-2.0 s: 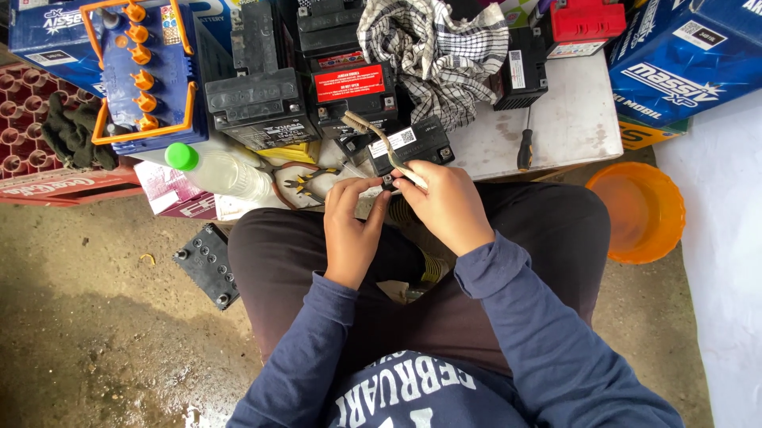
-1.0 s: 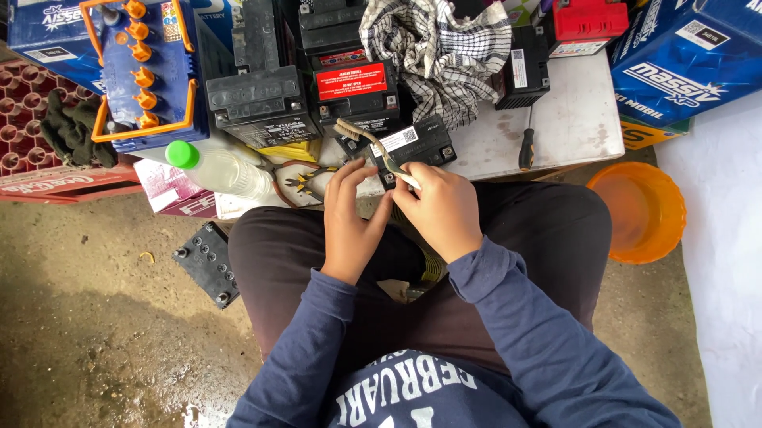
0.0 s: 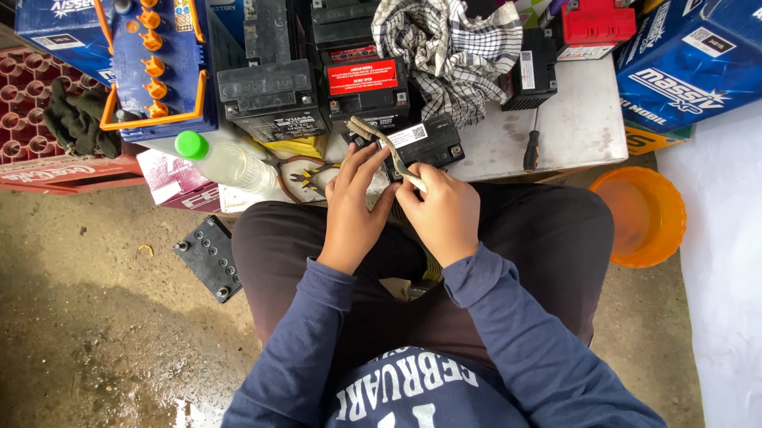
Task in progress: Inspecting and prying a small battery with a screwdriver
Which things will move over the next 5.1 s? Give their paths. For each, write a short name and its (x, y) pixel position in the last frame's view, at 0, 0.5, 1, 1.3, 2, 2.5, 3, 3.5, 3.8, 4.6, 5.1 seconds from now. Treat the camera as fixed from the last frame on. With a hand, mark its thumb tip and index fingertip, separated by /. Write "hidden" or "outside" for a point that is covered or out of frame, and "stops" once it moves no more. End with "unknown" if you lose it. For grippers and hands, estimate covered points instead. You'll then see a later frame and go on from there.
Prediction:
old white and green toothbrush: (395, 156) (406, 147) (387, 154) (393, 157) (398, 162) (400, 166) (402, 158) (457, 120) (463, 145) (449, 187) (451, 189)
left hand: (401, 188)/(390, 147) (400, 185)/(385, 159) (400, 183)/(384, 161) (399, 185)/(391, 164) (399, 185)/(394, 168) (396, 179)/(394, 169) (395, 179)/(396, 168) (394, 176)/(395, 167) (395, 176)/(396, 166) (393, 179)/(396, 169) (395, 172)/(395, 165)
right hand: (407, 181)/(410, 176) (410, 179)/(413, 167) (412, 170)/(408, 162) (409, 179)/(411, 171) (411, 182)/(410, 177) (413, 188)/(415, 181) (411, 179)/(415, 171) (424, 168)/(419, 161) (434, 202)/(428, 191) (446, 218)/(445, 201) (444, 216)/(443, 202)

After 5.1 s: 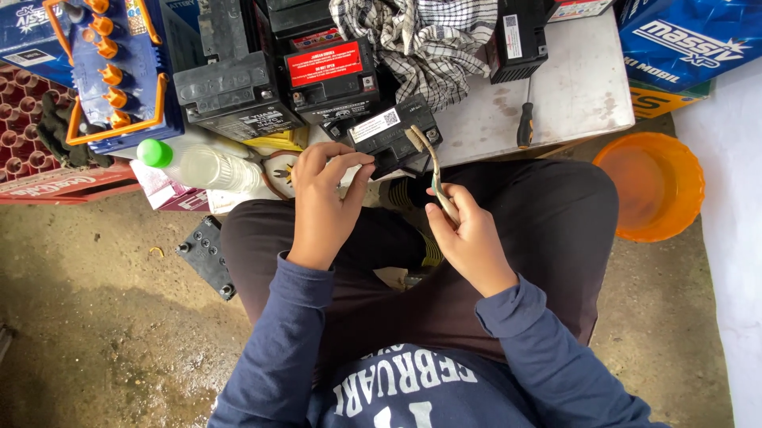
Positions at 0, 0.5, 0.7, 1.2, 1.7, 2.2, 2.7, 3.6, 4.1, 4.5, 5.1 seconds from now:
old white and green toothbrush: (436, 178) (440, 181) (443, 180) (446, 180) (448, 175) (399, 164) (395, 154) (469, 113) (468, 150) (476, 150) (487, 147)
left hand: (373, 165)/(371, 159) (375, 163)/(371, 157) (375, 166)/(373, 152) (378, 158)/(383, 157) (372, 164)/(377, 133) (373, 162)/(375, 131) (371, 164)/(374, 124) (369, 166)/(365, 120) (365, 169)/(374, 124) stops
right hand: (429, 208)/(428, 193) (433, 206)/(430, 192) (434, 205)/(430, 191) (437, 204)/(435, 188) (433, 205)/(441, 190) (387, 204)/(385, 170) (383, 200)/(379, 165) (444, 155)/(441, 136) (445, 184)/(444, 164) (456, 181)/(454, 162) (465, 176)/(471, 155)

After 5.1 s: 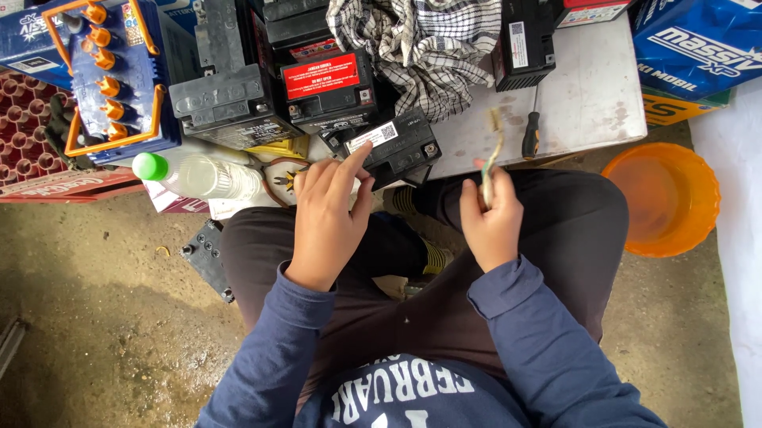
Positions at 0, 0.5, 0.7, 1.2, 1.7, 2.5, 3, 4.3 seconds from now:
old white and green toothbrush: (491, 160) (597, 106) (582, 109) (559, 108) stops
black and orange screwdriver: (533, 118) (533, 118) (533, 118) (532, 117) (537, 114) (540, 112) (599, 126) (358, 168)
small black battery with white QR label: (394, 149) (393, 146) (396, 146) (393, 146) (393, 146) (395, 146) (395, 146) (387, 162)
left hand: (368, 179)/(370, 141) (363, 183)/(373, 141) (370, 181)/(369, 145) (365, 179)/(369, 143) (361, 180)/(369, 141) (368, 180)/(382, 155) (359, 190)/(371, 148) (368, 206)/(351, 163)
right hand: (469, 187)/(475, 165) (587, 137)/(614, 111) (566, 137)/(592, 111) (512, 144)/(534, 120) (526, 140)/(549, 113) (529, 137)/(552, 110) (602, 141)/(636, 122) (365, 161)/(376, 108)

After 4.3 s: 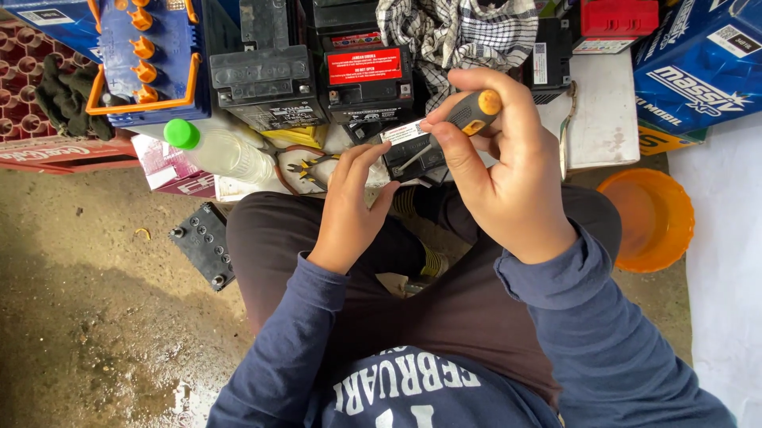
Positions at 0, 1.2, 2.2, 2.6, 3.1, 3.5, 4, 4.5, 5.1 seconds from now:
black and orange screwdriver: (448, 127) (410, 113) (420, 116) (416, 118) (423, 126) (414, 123) (412, 136) (402, 129) (394, 136)
left hand: (392, 190)/(387, 143) (403, 180)/(393, 149) (399, 179)/(389, 147) (406, 172)/(394, 160) (405, 176)/(397, 150) (394, 184)/(380, 148) stops
right hand: (433, 130)/(460, 78) (378, 119)/(395, 70) (390, 115)/(408, 68) (375, 110)/(387, 48) (411, 124)/(405, 73) (410, 120)/(396, 63) (391, 126)/(381, 86) (368, 128)/(365, 79) (399, 128)/(369, 79)

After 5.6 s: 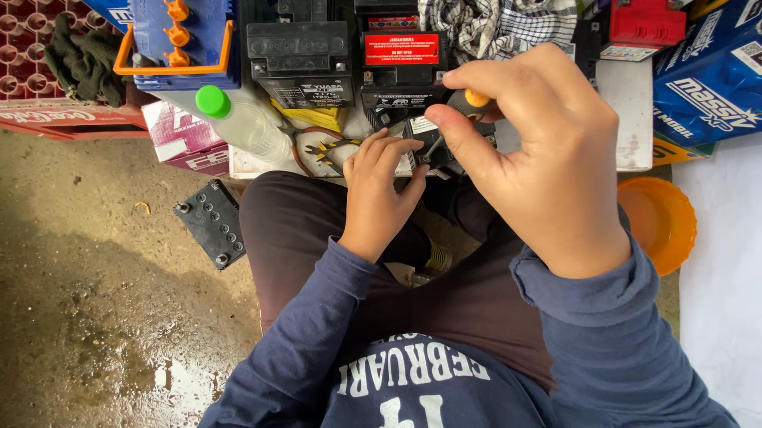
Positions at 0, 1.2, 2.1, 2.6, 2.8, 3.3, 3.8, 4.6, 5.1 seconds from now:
black and orange screwdriver: (458, 115) (644, 120) (575, 171) (603, 166) (601, 158) (600, 155) (605, 149) (558, 163) (524, 156)
small black battery with white QR label: (439, 143) (455, 137) (455, 125) (459, 122) stops
black battery cover strip: hidden (449, 128) (449, 128) (449, 128) (449, 128) (459, 126) (460, 118) (426, 92) (434, 94)
left hand: (422, 173)/(419, 144) (428, 168)/(426, 155) (434, 153)/(432, 110) (442, 156)/(438, 111) (453, 145)/(453, 102) (453, 148)/(459, 112) (452, 149)/(456, 129) (418, 106)/(411, 86) (412, 112)/(417, 85)
right hand: (437, 109)/(454, 79) outside (635, 178)/(606, 175) (688, 177)/(660, 168) (689, 163)/(661, 155) (686, 156)/(663, 148) (689, 151)/(665, 145) (614, 163)/(603, 163) (542, 164)/(557, 149)

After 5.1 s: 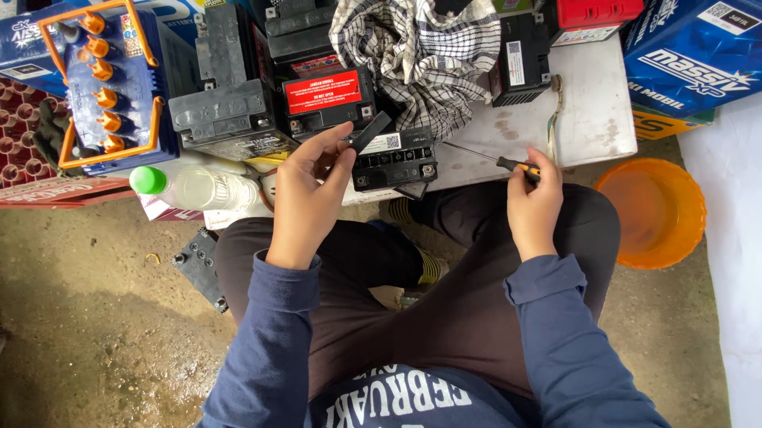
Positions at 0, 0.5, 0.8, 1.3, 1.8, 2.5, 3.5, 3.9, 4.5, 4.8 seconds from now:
black and orange screwdriver: (500, 162) (501, 155) (501, 156) (500, 156) (500, 156) (500, 156) (566, 156) (565, 178) (476, 190) (435, 195)
black battery cover strip: (370, 132) (383, 136) (395, 139) (456, 181) (484, 133) (489, 130) stops
left hand: (350, 156)/(350, 128) (365, 157)/(352, 120) (376, 162)/(355, 112) (423, 202)/(425, 155) (386, 191)/(363, 142) (379, 184)/(354, 138) (377, 187)/(355, 138) (378, 186)/(349, 134) (379, 193)/(350, 140) (380, 193)/(350, 139)
right hand: (516, 170)/(531, 152) (503, 168)/(508, 148) (506, 163)/(520, 137) (494, 184)/(488, 170) (511, 139)/(506, 130) (556, 153)/(570, 124) (592, 165)/(629, 137) (608, 194)/(631, 171) (506, 203)/(552, 163) (453, 213)/(487, 181)

